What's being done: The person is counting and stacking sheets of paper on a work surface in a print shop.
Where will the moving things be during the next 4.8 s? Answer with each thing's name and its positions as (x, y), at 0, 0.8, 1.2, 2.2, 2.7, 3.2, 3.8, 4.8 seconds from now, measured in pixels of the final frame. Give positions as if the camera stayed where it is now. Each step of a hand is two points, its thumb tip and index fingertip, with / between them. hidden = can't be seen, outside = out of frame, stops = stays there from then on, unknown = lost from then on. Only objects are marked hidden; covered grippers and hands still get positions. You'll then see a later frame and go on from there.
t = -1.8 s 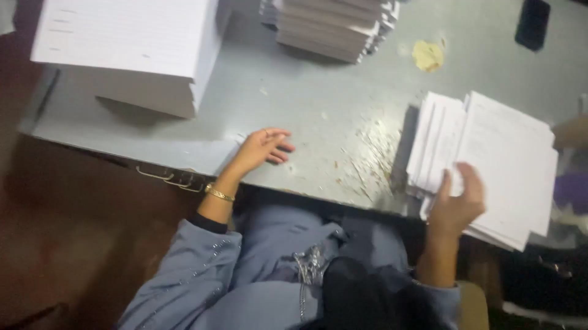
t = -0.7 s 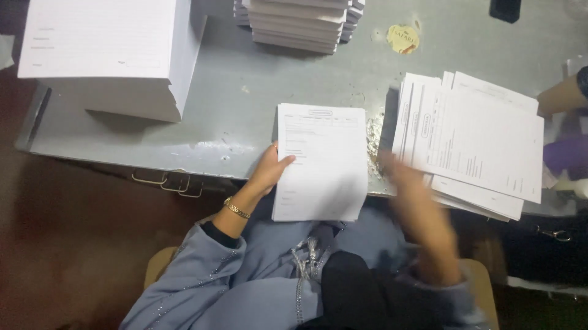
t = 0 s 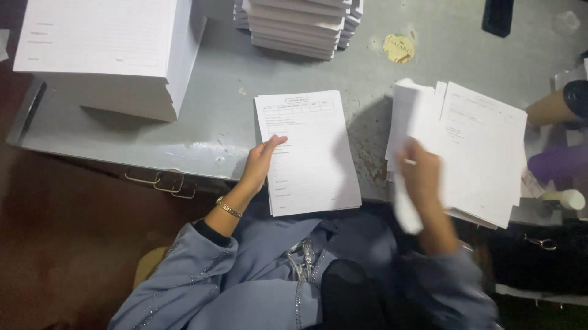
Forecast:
sheaf of white printed forms: (308, 153) (312, 144) (312, 146) (313, 141) (313, 139) (302, 138) (308, 185) (306, 202)
left hand: (278, 135)/(284, 136) (277, 148)/(264, 125) (281, 142)/(267, 127) (281, 145)/(268, 128) (281, 149)/(263, 121) (280, 148)/(244, 122) (256, 216)/(251, 200) (248, 192)/(245, 190)
right hand: (401, 154)/(406, 152) (442, 157)/(446, 161) (328, 182)/(328, 157) (378, 149)/(397, 137) (416, 154)/(421, 159) (306, 210)/(303, 225) (344, 223)/(351, 214) (339, 215)/(346, 207)

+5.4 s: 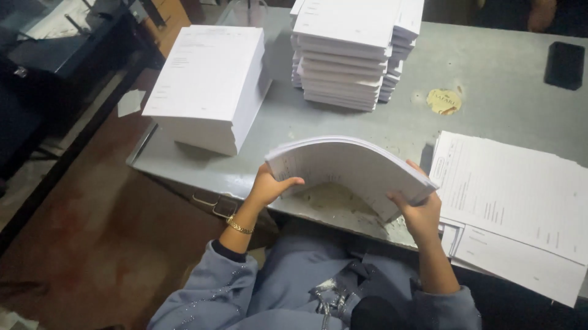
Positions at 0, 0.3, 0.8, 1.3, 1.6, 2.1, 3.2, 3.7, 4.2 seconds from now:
sheaf of white printed forms: (349, 167) (352, 169) (358, 168) (353, 177) (356, 180) (361, 184) (343, 177) (354, 180) (354, 181)
left hand: (308, 181)/(291, 160) (313, 186)/(301, 144) (309, 163)/(302, 154) (302, 179)/(293, 166) (309, 185)/(294, 170) (305, 188)/(295, 182) (306, 187)/(293, 185) stops
right hand: (386, 196)/(408, 170) (380, 200)/(406, 165) (389, 181)/(413, 168) (382, 196)/(411, 176) (379, 200)/(403, 180) (384, 208)/(398, 194) (362, 189)/(373, 153) (401, 205)/(430, 187) (385, 202)/(394, 194)

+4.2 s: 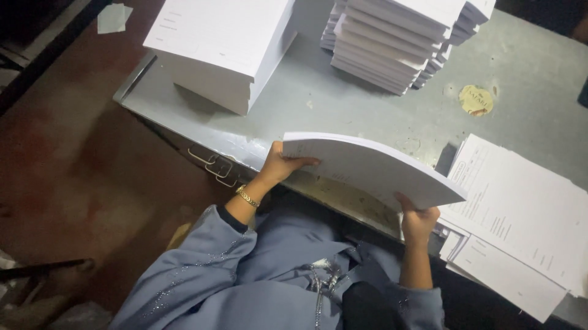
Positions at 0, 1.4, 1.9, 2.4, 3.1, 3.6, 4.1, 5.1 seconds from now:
sheaf of white printed forms: (372, 168) outside outside hidden hidden hidden hidden hidden
sheaf of white printed forms: hidden hidden hidden (518, 200) (523, 202) (360, 183) stops
right hand: (396, 194)/(408, 189) outside outside (488, 221)/(505, 209) (509, 237)/(509, 231) (400, 199)/(403, 187) (480, 220)/(486, 225) (411, 212)/(414, 189)

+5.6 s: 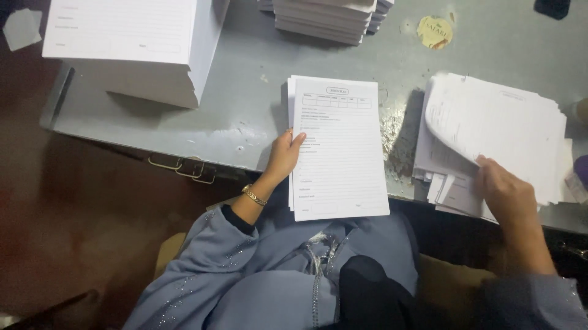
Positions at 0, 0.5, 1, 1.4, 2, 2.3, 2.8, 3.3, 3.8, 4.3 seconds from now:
sheaf of white printed forms: (338, 148) (342, 157) (347, 158) (348, 159) (353, 152) (340, 148) (342, 153) (340, 155) (339, 167) (339, 196)
left hand: (303, 133)/(307, 133) (304, 133)/(304, 138) (298, 129)/(301, 143) (305, 128)/(304, 147) (311, 132)/(306, 138) (313, 140)/(304, 137) (314, 139)/(303, 140) (314, 138)/(304, 143) (304, 179)/(271, 160) (267, 198)/(273, 190)
right hand: (487, 170)/(486, 174) (314, 151)/(317, 152) (415, 150)/(442, 142) (452, 156)/(463, 149) (325, 170)/(323, 141) (448, 179)/(453, 152) (470, 154)/(470, 166) (337, 196)/(333, 201) (372, 208)/(368, 195) (379, 218)/(386, 215)

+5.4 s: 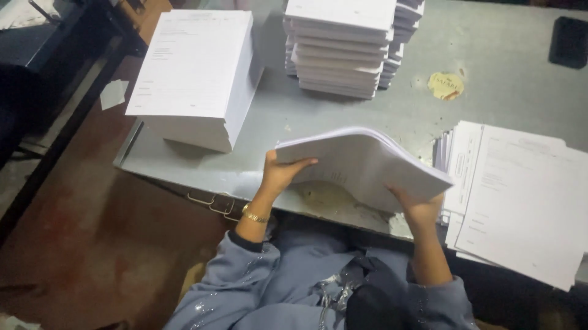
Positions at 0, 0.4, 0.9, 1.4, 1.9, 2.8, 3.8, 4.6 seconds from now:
sheaf of white printed forms: (363, 165) (366, 176) (363, 168) (358, 167) (365, 183) (341, 216) (345, 216) (336, 196)
left hand: (319, 161)/(307, 152) (308, 177)/(297, 160) (314, 175)/(290, 145) (307, 168)/(291, 156) (261, 152)/(299, 157) (308, 215)/(304, 202) (310, 221)/(299, 211) (314, 224)/(305, 215)
right hand: (384, 187)/(413, 169) (397, 200)/(434, 175) (389, 193)/(417, 170) (386, 193)/(413, 179) (386, 196)/(396, 195) (357, 236)/(373, 221) (371, 230)/(384, 227) (391, 238)/(367, 220)

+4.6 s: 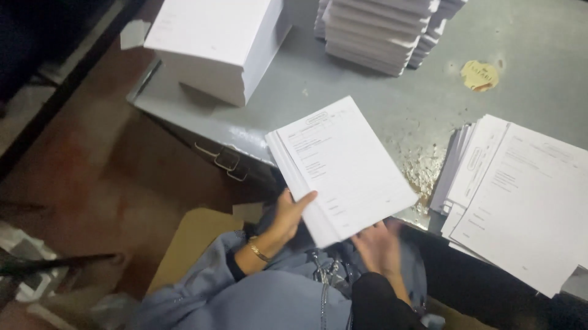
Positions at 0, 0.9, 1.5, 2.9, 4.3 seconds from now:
sheaf of white printed forms: (342, 171) (374, 164) (372, 150) (372, 142) (380, 140)
left hand: (315, 195)/(307, 186) (324, 173)/(314, 172) (327, 159)/(312, 141) (325, 157)/(316, 144) (328, 138)/(322, 129)
right hand: (389, 219)/(368, 200) (398, 208)/(408, 203) (392, 182)/(431, 164) (393, 174)/(407, 166) (320, 137)/(332, 95)

